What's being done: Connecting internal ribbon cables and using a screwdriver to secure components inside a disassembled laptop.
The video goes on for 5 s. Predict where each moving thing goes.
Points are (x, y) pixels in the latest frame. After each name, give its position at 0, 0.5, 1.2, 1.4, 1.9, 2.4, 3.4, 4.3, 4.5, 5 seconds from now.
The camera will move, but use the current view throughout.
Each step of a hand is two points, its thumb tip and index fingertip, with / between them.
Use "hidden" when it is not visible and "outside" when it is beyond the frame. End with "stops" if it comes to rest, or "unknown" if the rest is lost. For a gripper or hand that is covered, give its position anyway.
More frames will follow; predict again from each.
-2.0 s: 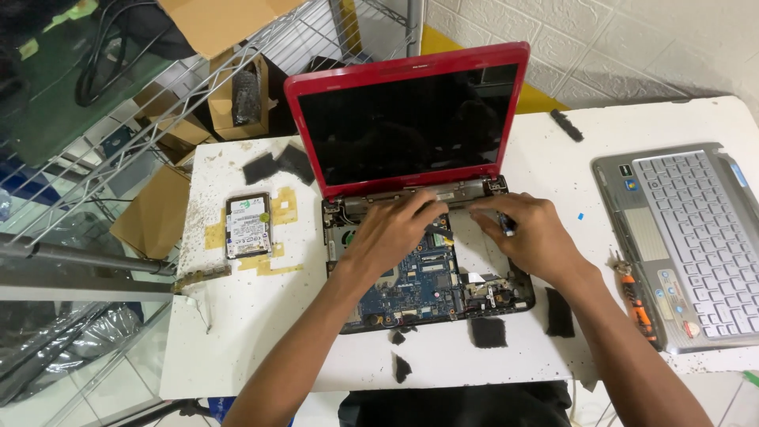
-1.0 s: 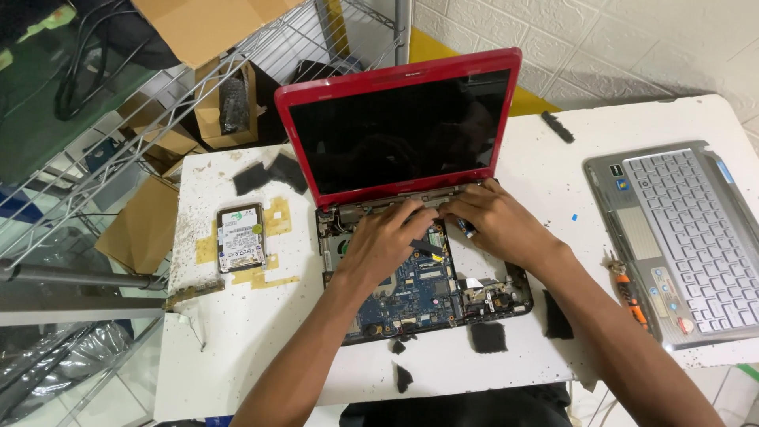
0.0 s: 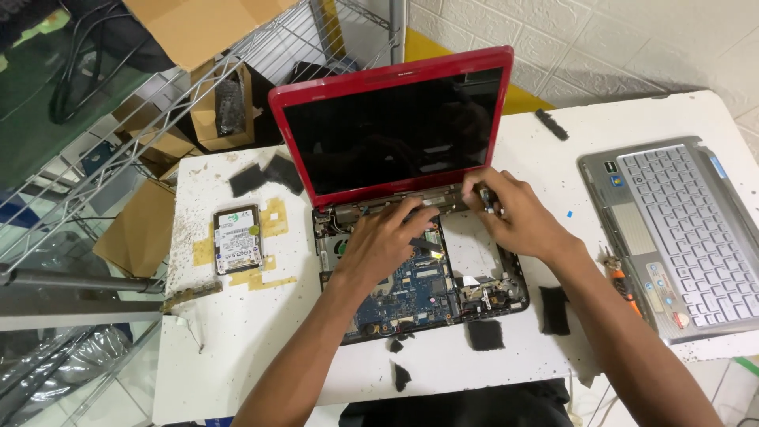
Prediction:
orange and black screwdriver: (623, 287) (623, 287) (623, 287) (623, 287) (626, 293) (628, 278) (484, 226) (475, 214) (476, 212) (479, 209)
small black port module: (489, 199) (483, 202) (471, 224) (494, 223) (646, 296) (653, 298) (501, 224) (488, 208) (488, 206) (494, 193)
left hand: (425, 226)/(430, 219) (416, 208)/(422, 198) (433, 223)/(444, 210) (417, 219)/(432, 217) (394, 209)/(419, 194) (397, 211)/(419, 197) (395, 218)/(418, 200) (409, 220)/(417, 211) (411, 219)/(418, 211) (417, 223)/(422, 218)
right hand: (469, 205)/(460, 192) (459, 212)/(466, 190) (453, 230)/(439, 206) (475, 228)/(463, 210) (604, 302)/(631, 284) (627, 293)/(643, 302) (482, 228)/(492, 235) (468, 222)/(472, 207) (466, 222)/(470, 204) (464, 207)/(474, 201)

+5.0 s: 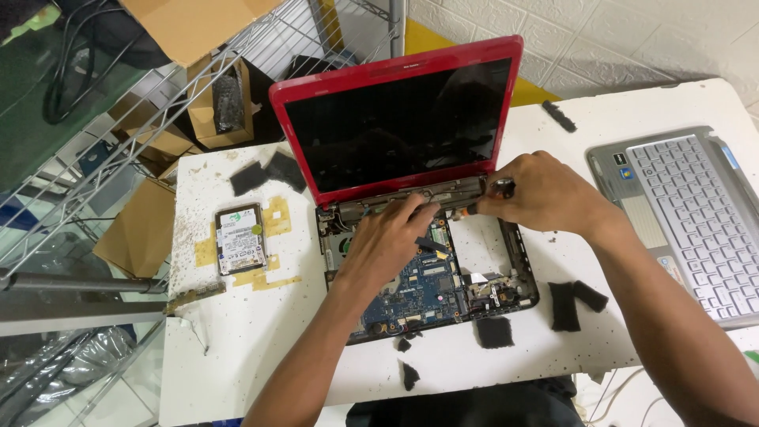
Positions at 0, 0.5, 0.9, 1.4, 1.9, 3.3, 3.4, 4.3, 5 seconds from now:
orange and black screwdriver: (489, 206) (491, 209) (489, 204) (492, 204) (497, 209) (612, 258) stops
small black port module: (504, 189) (492, 205) (505, 188) (516, 185) (522, 196) (645, 256) (641, 252) (673, 247) (663, 243)
black and silver ribbon cable: (432, 247) (437, 250) (436, 250) (441, 249) (447, 242) (448, 245) (449, 246) (459, 217) (462, 206)
left hand: (424, 220)/(429, 216) (426, 229)/(433, 224) (435, 229)/(437, 222) (442, 229)/(442, 220) (442, 228)/(442, 215) (447, 227)/(455, 204) (451, 229)/(458, 205) (448, 238)/(457, 204) (454, 230)/(456, 187)
right hand: (473, 204)/(482, 197) (470, 221)/(477, 201) (476, 199)/(482, 207) (482, 196)/(491, 217) (486, 200)/(496, 216) (620, 254)/(641, 247) (624, 255)/(636, 238) (650, 244)/(659, 231) (654, 246)/(660, 220)

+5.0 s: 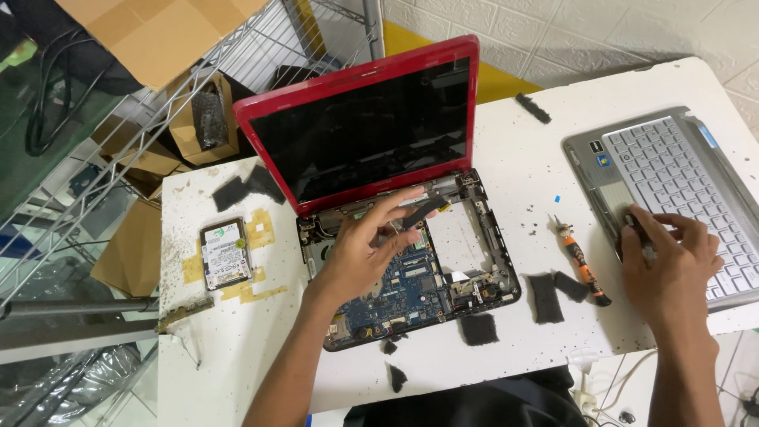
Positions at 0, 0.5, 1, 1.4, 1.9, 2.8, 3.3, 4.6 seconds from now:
left hand: (417, 234)/(419, 191) (448, 240)/(464, 211) (453, 241)/(442, 213) (427, 227)/(414, 192) (402, 225)/(405, 197) (399, 233)/(406, 225) (403, 229)/(404, 234) (403, 228)/(406, 218)
right hand: (629, 233)/(634, 207) (519, 258)/(504, 236) (482, 221)/(482, 189) (476, 184)/(483, 163) (468, 189)/(480, 173) (445, 207)/(459, 198) (443, 205)/(455, 194) (450, 201)/(460, 195)

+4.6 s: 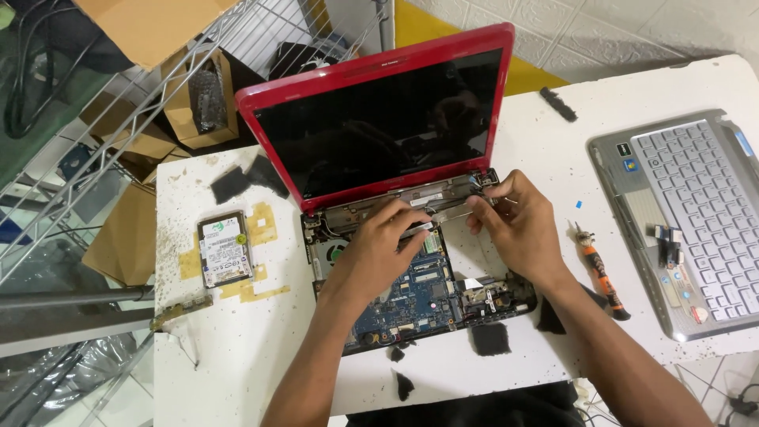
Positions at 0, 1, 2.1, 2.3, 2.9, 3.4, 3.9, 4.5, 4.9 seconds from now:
black and silver ribbon cable: (439, 217) (445, 215) (445, 218) (445, 219) (447, 217) (444, 213) (443, 201) (440, 192) (439, 192)
left hand: (424, 234)/(427, 223) (431, 229)/(428, 229) (416, 208)/(422, 212) (417, 204)/(417, 209) (433, 219)/(431, 217) (430, 211)/(434, 209) (429, 196)/(433, 193) (429, 204)/(428, 192) (428, 203)/(427, 191)
right hand: (475, 206)/(486, 200) (490, 204)/(490, 197) (467, 222)/(463, 212) (464, 225)/(461, 215) (463, 222)/(459, 211) (462, 217)/(460, 202) (459, 209)/(456, 195) (456, 200)/(454, 184) (456, 204)/(453, 191)

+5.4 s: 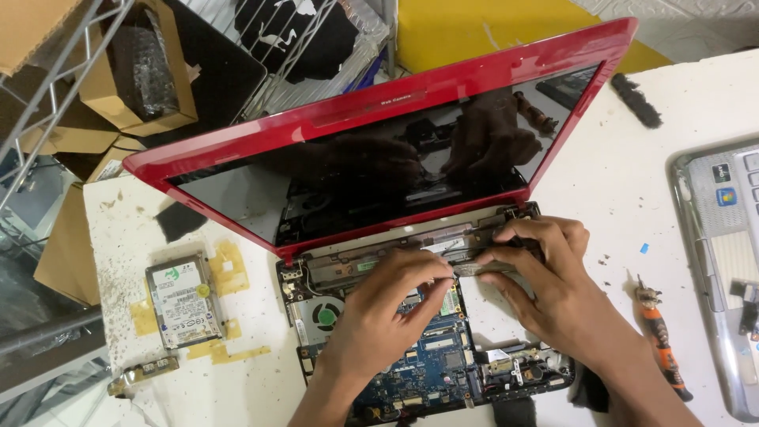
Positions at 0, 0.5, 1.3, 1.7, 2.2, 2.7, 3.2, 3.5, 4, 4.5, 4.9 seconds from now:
black and silver ribbon cable: (464, 270) (459, 275) (473, 276) (485, 282) (494, 290) (484, 301) (478, 295) (478, 296) (479, 296) (480, 297) (483, 303)
left hand: (450, 292)/(450, 273) (423, 299)/(429, 253) (414, 297)/(440, 269) (458, 314)/(481, 289) (451, 339)/(484, 325) (427, 367)/(469, 317) (443, 323)/(440, 297) (423, 314)/(456, 311) (434, 312)/(455, 311) (416, 307)/(448, 301) (454, 330)/(455, 318)
right hand: (484, 280)/(481, 259) (487, 278)/(479, 261) (571, 278)/(568, 260) (570, 299)/(549, 278) (553, 300)/(556, 292) (544, 289)/(551, 283) (543, 296)/(548, 287) (540, 297)/(546, 287) (537, 296)/(546, 286) (651, 319)/(653, 301) outside

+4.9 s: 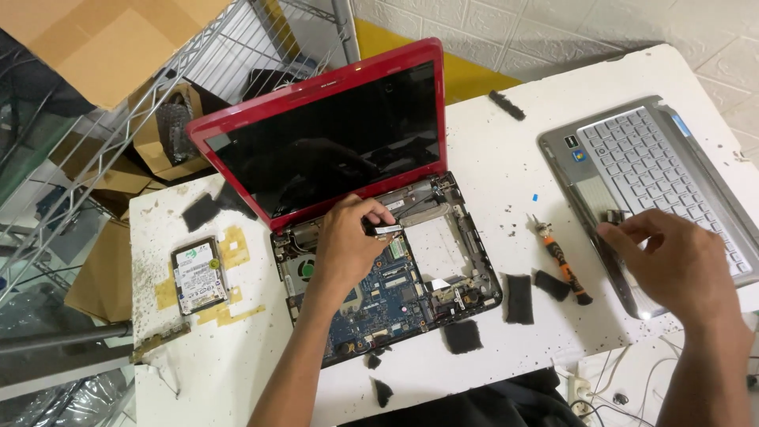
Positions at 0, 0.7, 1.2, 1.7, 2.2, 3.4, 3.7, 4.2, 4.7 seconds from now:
orange and black screwdriver: (557, 259) (582, 251) (607, 238) (639, 253) (603, 246) (582, 211) (563, 202) (550, 273) (533, 282)
left hand: (393, 239)/(390, 225) (395, 216)/(389, 219) (361, 209)/(360, 208) (371, 216)/(379, 208) (384, 233)/(399, 235) (379, 226)/(389, 217) (380, 229)/(390, 217) (449, 282)/(453, 264) (437, 283)/(441, 271)
right hand: (604, 233)/(623, 243) (580, 260)/(591, 253) (616, 242)/(612, 254) (628, 249)/(637, 243) (596, 240)/(590, 239) (570, 205)/(567, 204) (551, 199)/(558, 195) (558, 279)/(550, 271) (538, 283)/(538, 273)

